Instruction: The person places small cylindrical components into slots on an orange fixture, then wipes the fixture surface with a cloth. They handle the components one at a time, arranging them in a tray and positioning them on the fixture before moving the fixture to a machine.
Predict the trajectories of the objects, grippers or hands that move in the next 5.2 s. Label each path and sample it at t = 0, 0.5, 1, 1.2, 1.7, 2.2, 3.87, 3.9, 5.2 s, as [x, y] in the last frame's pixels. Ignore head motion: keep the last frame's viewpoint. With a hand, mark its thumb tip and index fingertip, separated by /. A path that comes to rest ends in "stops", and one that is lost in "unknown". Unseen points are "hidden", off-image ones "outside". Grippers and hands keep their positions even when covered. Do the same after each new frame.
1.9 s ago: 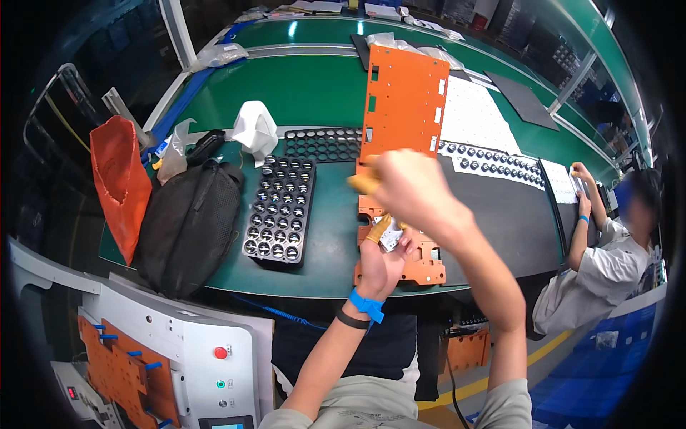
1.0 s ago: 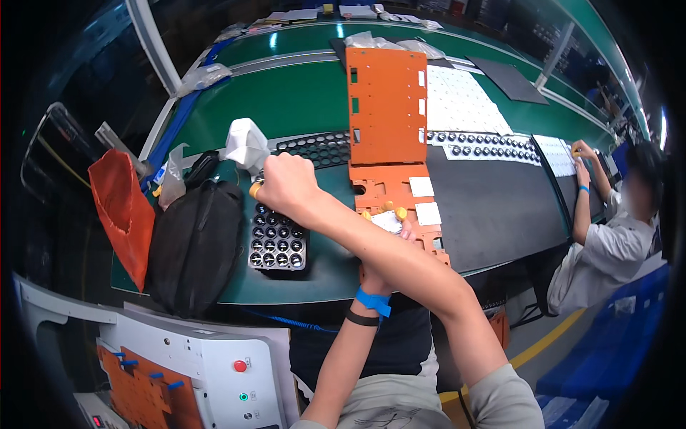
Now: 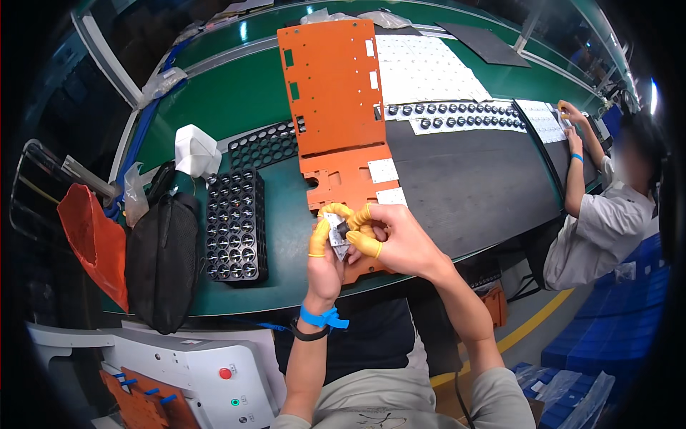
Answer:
small white square plate: [337, 236] [336, 236] [345, 230] [348, 231] [354, 232] [363, 229] [400, 237] stops
left hand: [315, 218]/[348, 210] [322, 229]/[347, 207] [346, 234]/[352, 203] [370, 248]/[359, 207] [379, 233]/[354, 199] [387, 231]/[358, 196] [359, 229]/[359, 213] [359, 229]/[358, 212] [245, 304]/[258, 270]
right hand: [353, 241]/[360, 235] [349, 235]/[358, 222] [361, 235]/[374, 232] [362, 231]/[372, 225] [368, 216]/[368, 226] [372, 220]/[370, 227] [408, 235]/[419, 247] [409, 235]/[419, 246] [216, 179]/[221, 167]

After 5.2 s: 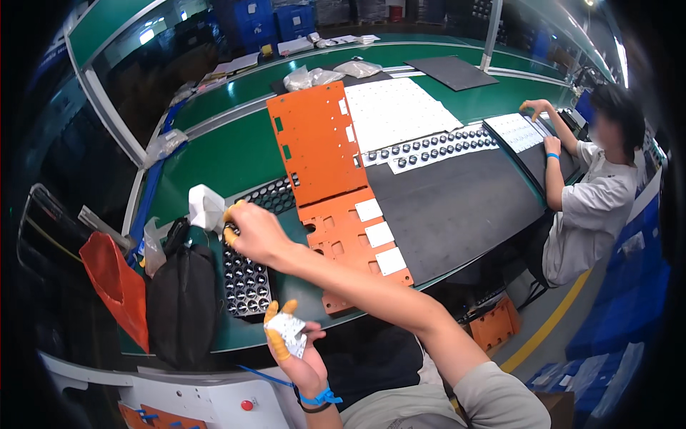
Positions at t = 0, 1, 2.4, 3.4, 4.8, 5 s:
small white square plate: [286, 330] [319, 303] [365, 278] [331, 281] stops
left hand: [263, 332]/[272, 304] [333, 317]/[308, 281] [359, 287]/[355, 273] [320, 287]/[314, 291] [334, 288]/[326, 288] [338, 290]/[327, 288]
right hand: [229, 230]/[232, 220] [344, 309]/[334, 290] [363, 287]/[360, 263] [387, 279]/[374, 258] [225, 274]/[243, 228] [221, 269]/[239, 216]

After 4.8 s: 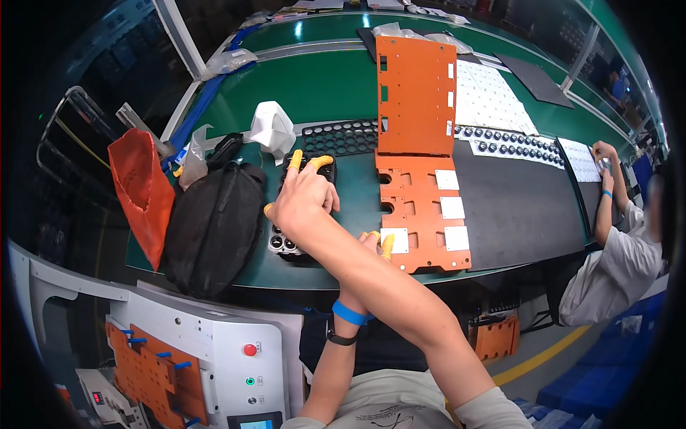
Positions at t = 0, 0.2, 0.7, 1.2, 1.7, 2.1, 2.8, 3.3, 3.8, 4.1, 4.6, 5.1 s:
black perforated tray cover: [300, 209] [301, 205] [330, 114] [317, 100] [344, 143] stops
small white square plate: hidden hidden hidden hidden hidden hidden hidden [337, 315] [373, 270] [377, 272] [392, 287] [400, 284]
small black cylindrical component: hidden hidden hidden hidden hidden hidden hidden [328, 240] [388, 261] [388, 272] [391, 287] [394, 281]
left hand: [386, 249]/[378, 246] [389, 252]/[378, 247] [390, 247]/[381, 248] [391, 250]/[383, 250] [393, 244]/[383, 250] [392, 242]/[379, 249] [357, 291]/[356, 297] [314, 323]/[340, 287] [354, 265]/[372, 238] [370, 279]/[374, 245] [385, 300]/[386, 265] [405, 297]/[395, 271]
right hand: [272, 204]/[306, 160] [274, 196]/[308, 145] [318, 129]/[335, 72] [335, 132]/[324, 80] [360, 156]/[344, 128] [352, 161]/[334, 142] [328, 249]/[336, 244] [331, 244]/[343, 232] [392, 274]/[397, 249] [397, 284]/[395, 262] [400, 297]/[404, 279] [402, 289]/[405, 272]

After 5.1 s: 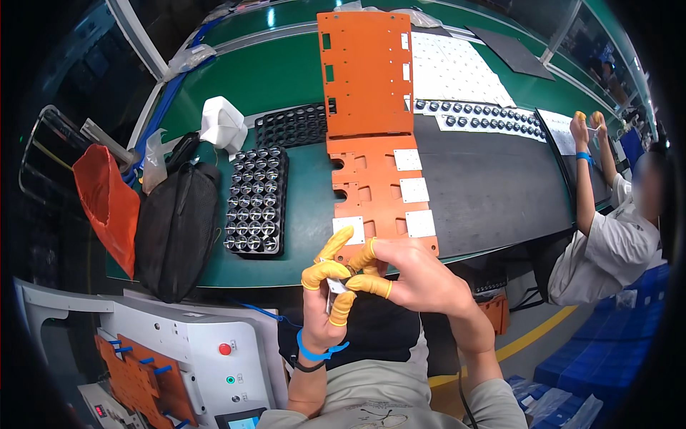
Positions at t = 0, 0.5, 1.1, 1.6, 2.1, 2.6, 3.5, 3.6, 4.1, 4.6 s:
small white square plate: [337, 286] [376, 260] [378, 240] [331, 195] [342, 198] stops
small white square plate: hidden hidden hidden hidden hidden [285, 318] [292, 298] [294, 293] [330, 302] [345, 299]
small black cylindrical component: [347, 277] [360, 256] [374, 233] hidden hidden hidden hidden hidden hidden hidden
small black cylindrical component: hidden hidden hidden hidden hidden hidden [324, 205] [339, 234] [340, 295] [352, 294]
left hand: [354, 297]/[344, 267] [373, 266]/[376, 221] [376, 246]/[371, 234] [322, 196]/[307, 202] [336, 204]/[317, 204] [275, 331]/[287, 286] [282, 320]/[274, 261] [292, 318]/[279, 251] [344, 330]/[333, 260] [366, 323]/[360, 267]
right hand: [355, 285]/[360, 266] [373, 262]/[377, 241] [379, 251]/[376, 238] [376, 242]/[380, 209] [377, 239]/[380, 210] [316, 250]/[315, 227] [325, 217]/[338, 201] [343, 249]/[352, 230] [356, 301]/[342, 281] [364, 304]/[353, 279]

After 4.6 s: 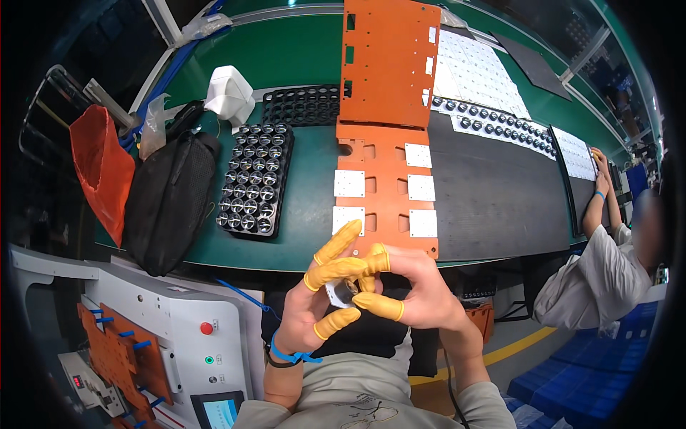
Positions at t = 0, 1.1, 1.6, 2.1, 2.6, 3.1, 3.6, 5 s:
small white square plate: [340, 294] [401, 265] [415, 251] [366, 184] [345, 149] [347, 150] stops
small black cylindrical component: [346, 290] [382, 261] [390, 247] hidden hidden hidden hidden hidden
left hand: [358, 322]/[359, 262] [369, 262]/[401, 230] [396, 261]/[382, 232] [342, 185]/[325, 187] [329, 146]/[312, 152] [331, 153]/[319, 158] [338, 152]/[321, 154] [364, 264]/[328, 206]
right hand: [358, 301]/[349, 274] [382, 271]/[393, 247] [400, 257]/[402, 233] [432, 215]/[448, 189] [445, 204]/[453, 187] [445, 206]/[451, 189] [449, 201]/[452, 186] [442, 157]/[444, 136]

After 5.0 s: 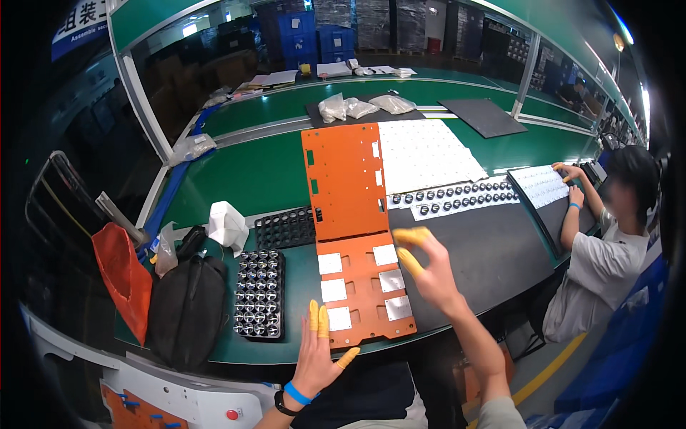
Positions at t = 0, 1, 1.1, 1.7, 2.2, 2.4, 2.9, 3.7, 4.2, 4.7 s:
orange hinged fixture: [353, 238] [364, 285] [370, 285] [374, 276] [373, 280] [363, 309] outside outside [132, 428] [139, 424]
left hand: [359, 347]/[321, 308] [359, 349]/[308, 316] [360, 349]/[295, 316] [363, 339]/[334, 326] [369, 334]/[335, 334] [365, 390]/[320, 383] outside outside outside outside
right hand: [400, 253]/[399, 236] [389, 313]/[380, 291] [393, 323]/[381, 302] [405, 298]/[413, 267] [421, 277]/[410, 275] [423, 321]/[407, 316] outside [123, 417]/[132, 423] [121, 402]/[121, 395] outside

